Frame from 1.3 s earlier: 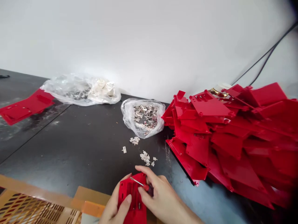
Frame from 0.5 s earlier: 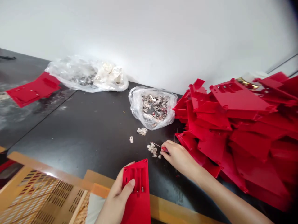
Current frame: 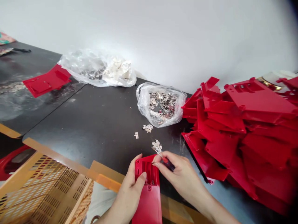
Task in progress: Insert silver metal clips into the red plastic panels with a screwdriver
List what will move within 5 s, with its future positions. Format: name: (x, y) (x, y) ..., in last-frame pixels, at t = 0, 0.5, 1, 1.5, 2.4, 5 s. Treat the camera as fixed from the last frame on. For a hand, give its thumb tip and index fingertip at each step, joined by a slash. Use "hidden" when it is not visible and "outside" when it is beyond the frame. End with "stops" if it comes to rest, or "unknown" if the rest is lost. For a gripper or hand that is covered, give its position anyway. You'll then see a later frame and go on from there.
red plastic panel: (149, 193) (151, 197) (150, 197) (147, 195) (145, 196) outside
small screwdriver: (165, 161) (156, 162) (155, 163) (152, 171) (147, 171) hidden
left hand: (144, 169)/(141, 156) (146, 171)/(143, 156) (144, 169)/(142, 157) (141, 170)/(141, 161) (139, 172)/(139, 163) outside
right hand: (158, 161)/(159, 167) (153, 161)/(153, 167) (154, 164)/(148, 160) (160, 179)/(146, 168) (155, 179)/(142, 168) unknown

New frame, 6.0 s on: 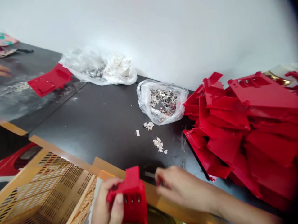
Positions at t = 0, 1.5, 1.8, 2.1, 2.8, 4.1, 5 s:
small screwdriver: (156, 177) (144, 160) (144, 162) (143, 164) (146, 164) (147, 162) (157, 161)
right hand: (157, 187)/(161, 188) (142, 160)/(138, 161) (142, 161)/(137, 162) (144, 161)/(137, 161) (156, 171)/(144, 161) (163, 175)/(146, 159) (165, 166)/(155, 156)

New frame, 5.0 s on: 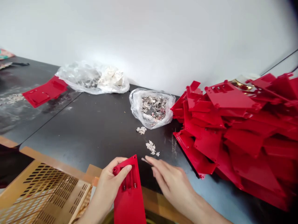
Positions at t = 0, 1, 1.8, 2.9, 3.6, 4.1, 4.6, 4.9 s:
red plastic panel: (129, 193) (119, 191) (125, 211) (122, 209) (121, 201) (109, 159) (113, 139) (112, 139)
small screwdriver: (149, 163) (151, 204) outside outside (166, 180) (173, 151) (173, 144) (179, 156)
left hand: (132, 163)/(130, 163) (135, 219)/(138, 208) outside outside outside/(138, 222) (102, 141)/(105, 138) (106, 129)/(105, 128) (90, 135)/(86, 128)
right hand: (157, 167)/(147, 158) (157, 207)/(148, 206) outside outside outside (175, 156)/(171, 156) (173, 148)/(172, 146) (142, 136)/(139, 130)

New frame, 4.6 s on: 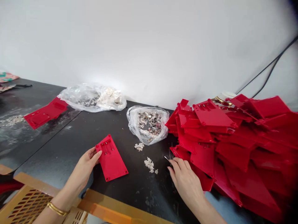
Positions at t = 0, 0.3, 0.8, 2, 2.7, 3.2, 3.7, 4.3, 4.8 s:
red plastic panel: (111, 159) (111, 159) (110, 156) (101, 152) stops
small screwdriver: (169, 161) (177, 173) stops
small bunch of silver clips: (139, 147) (139, 147) (136, 147) (128, 163) (119, 202) hidden hidden hidden hidden
larger bunch of silver clips: (149, 164) (149, 164) (149, 164) (149, 164) (149, 164) (149, 164) (150, 166) (147, 205) outside
left hand: (104, 149)/(103, 147) (89, 157)/(85, 149) (111, 184)/(123, 175) unknown
right hand: (170, 165)/(169, 161) (140, 153)/(136, 146) (138, 147)/(136, 150) (131, 162)/(129, 166) (130, 181)/(125, 187) (127, 176)/(126, 181) (149, 155)/(142, 158) (135, 208)/outside (148, 188)/(143, 195)

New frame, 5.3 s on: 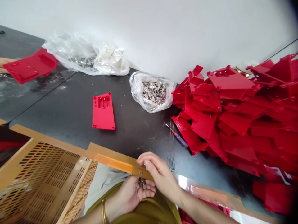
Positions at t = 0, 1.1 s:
left hand: (146, 177)/(152, 180) (138, 158)/(143, 164)
right hand: (146, 158)/(140, 165) (144, 177)/(136, 176)

